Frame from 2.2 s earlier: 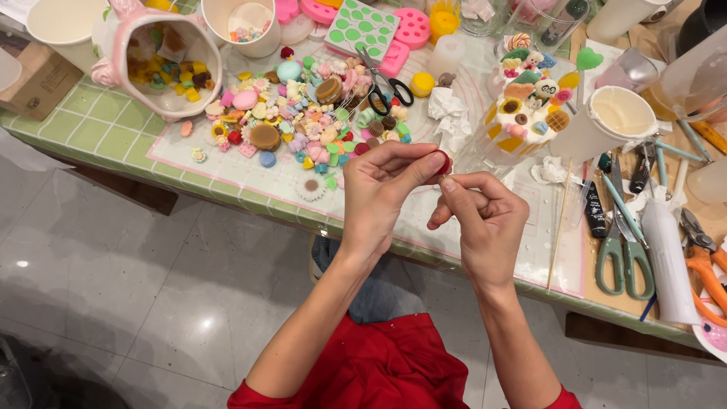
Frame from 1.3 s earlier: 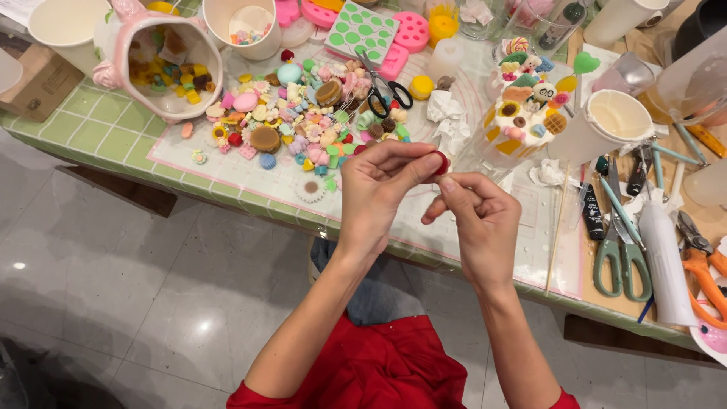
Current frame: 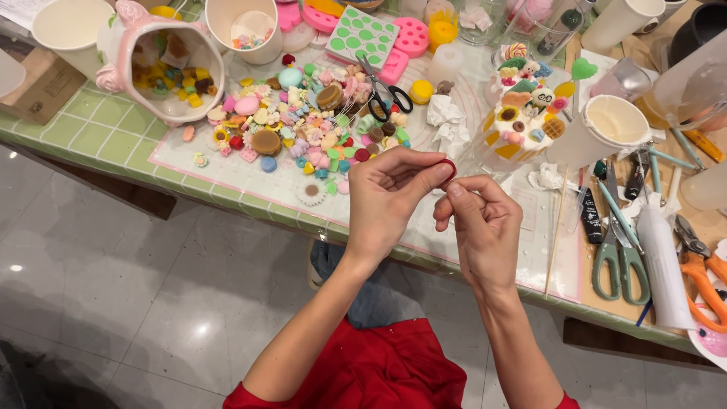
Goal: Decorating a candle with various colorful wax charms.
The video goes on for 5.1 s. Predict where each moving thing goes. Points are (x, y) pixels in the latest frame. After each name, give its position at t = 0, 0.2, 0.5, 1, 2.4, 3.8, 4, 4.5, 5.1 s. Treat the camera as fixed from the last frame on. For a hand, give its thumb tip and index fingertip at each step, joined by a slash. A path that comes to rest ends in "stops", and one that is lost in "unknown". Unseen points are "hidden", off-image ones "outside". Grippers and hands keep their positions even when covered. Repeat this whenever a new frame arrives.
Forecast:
red round wax charm on a stick: (448, 169) (447, 165) (443, 165) (445, 164) (474, 162) (487, 160) (495, 163) (531, 45) (533, 86)
left hand: (441, 170)/(441, 158) (443, 173)/(441, 157) (445, 177)/(442, 155) (446, 177)/(444, 151) (456, 187)/(459, 176) (490, 180)/(487, 182) (491, 174)/(488, 171) (516, 67)/(519, 64) (520, 100)/(526, 94)
right hand: (456, 190)/(448, 187) (457, 188)/(447, 186) (455, 189)/(444, 188) (457, 189)/(445, 184) (455, 193)/(443, 188) (479, 198)/(487, 189) (487, 196)/(498, 183) (533, 214)/(542, 196) (552, 203)/(551, 192)

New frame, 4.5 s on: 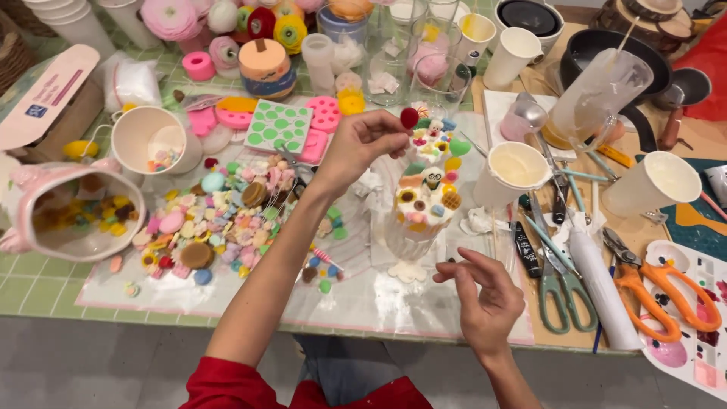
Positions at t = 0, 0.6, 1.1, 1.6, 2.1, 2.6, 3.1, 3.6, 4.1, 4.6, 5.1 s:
red round wax charm on a stick: (409, 117) (427, 147) (432, 155) (371, 113) (452, 234) (520, 242) (547, 254) (552, 260) (420, 202) (348, 179) (346, 206)
decorated dessert candle in a tall glass: (421, 216) (421, 216) (421, 216) (421, 216) (421, 216) (421, 216) (421, 216) (421, 216) (421, 216) (421, 216) (416, 232)
orange-handled shears: (645, 285) (645, 285) (645, 285) (645, 285) (632, 286) (648, 285) (553, 318) (548, 321) (606, 272) (614, 271) (614, 271)
left hand: (402, 138)/(405, 134) (420, 162)/(424, 155) (419, 164)/(422, 161) (374, 134)/(376, 130) (463, 256)/(467, 243) (539, 259)/(542, 252) (561, 263)/(560, 254) (563, 268)/(565, 258) (441, 215)/(440, 207) (360, 187)/(369, 180) (362, 216)/(373, 204)
right hand: (457, 271)/(461, 251) (476, 251)/(473, 240) (473, 251)/(470, 242) (589, 275)/(604, 256) (655, 308)/(675, 281) (648, 317)/(650, 276) (617, 311)/(540, 303) (604, 306)/(541, 311) (599, 295)/(629, 266) (412, 277)/(486, 216) (377, 239)/(441, 194)

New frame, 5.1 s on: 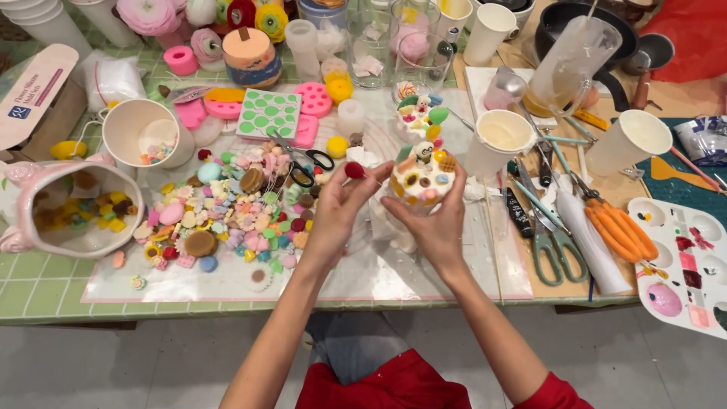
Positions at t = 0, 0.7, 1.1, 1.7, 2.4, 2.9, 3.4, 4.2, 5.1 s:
red round wax charm on a stick: (354, 170) (382, 128) (376, 128) (379, 130) (379, 128) (383, 130) stops
decorated dessert candle in a tall glass: (421, 191) (417, 174) (412, 175) stops
left hand: (371, 178)/(379, 167) (385, 140)/(381, 134) (380, 138)/(373, 132) (379, 140)/(374, 133) (380, 140)/(375, 131) (381, 143)/(375, 134) (385, 144)/(378, 137) stops
right hand: (385, 202)/(442, 154) (406, 207)/(413, 146) (398, 209)/(407, 149) stops

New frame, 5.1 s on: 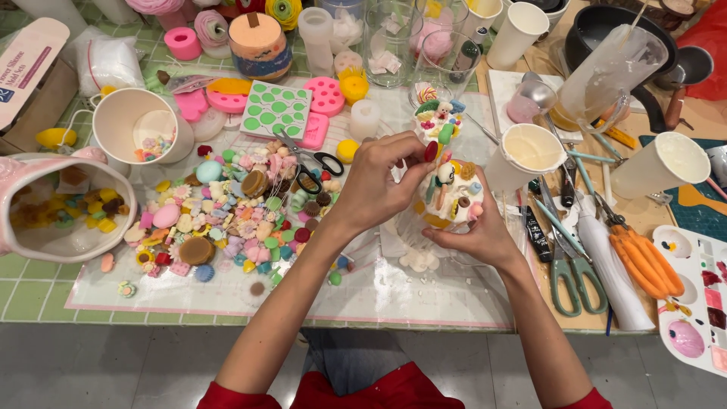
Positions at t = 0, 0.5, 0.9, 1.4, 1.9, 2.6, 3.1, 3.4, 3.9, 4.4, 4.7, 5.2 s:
red round wax charm on a stick: (431, 151) (431, 151) (429, 147) (430, 144) (431, 144) (434, 146) (443, 136) (437, 137) (444, 136) (444, 133) (447, 133) (450, 134)
left hand: (431, 166)/(421, 161) (432, 167)/(423, 161) (419, 150)/(423, 138) (434, 151)/(429, 148) (435, 149)/(431, 143) (440, 154)/(435, 141) (436, 136)/(439, 128) (432, 136)/(434, 132) (439, 138)/(441, 132) (447, 144)/(442, 136) (447, 145)/(442, 136) (450, 136)/(445, 131)
right hand: (427, 235)/(447, 167) (427, 235)/(447, 169) (421, 232)/(449, 168) (421, 231)/(450, 169) (420, 230)/(450, 168) (419, 230)/(452, 170) (405, 220)/(467, 164) (412, 230)/(469, 163) stops

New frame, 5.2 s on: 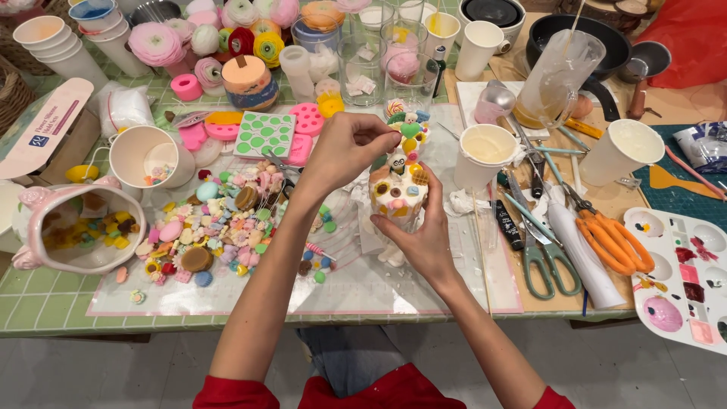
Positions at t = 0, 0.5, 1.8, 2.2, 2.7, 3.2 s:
left hand: (396, 139)/(394, 136) (379, 128)/(384, 127) (362, 243)/(345, 207) (378, 264)/(350, 219) (389, 271)/(354, 216) (394, 283)/(366, 243)
right hand: (374, 219)/(417, 164) (373, 224)/(421, 164) (388, 234)/(438, 175) (403, 251)/(443, 196) (410, 255)/(443, 202) (389, 240)/(416, 182)

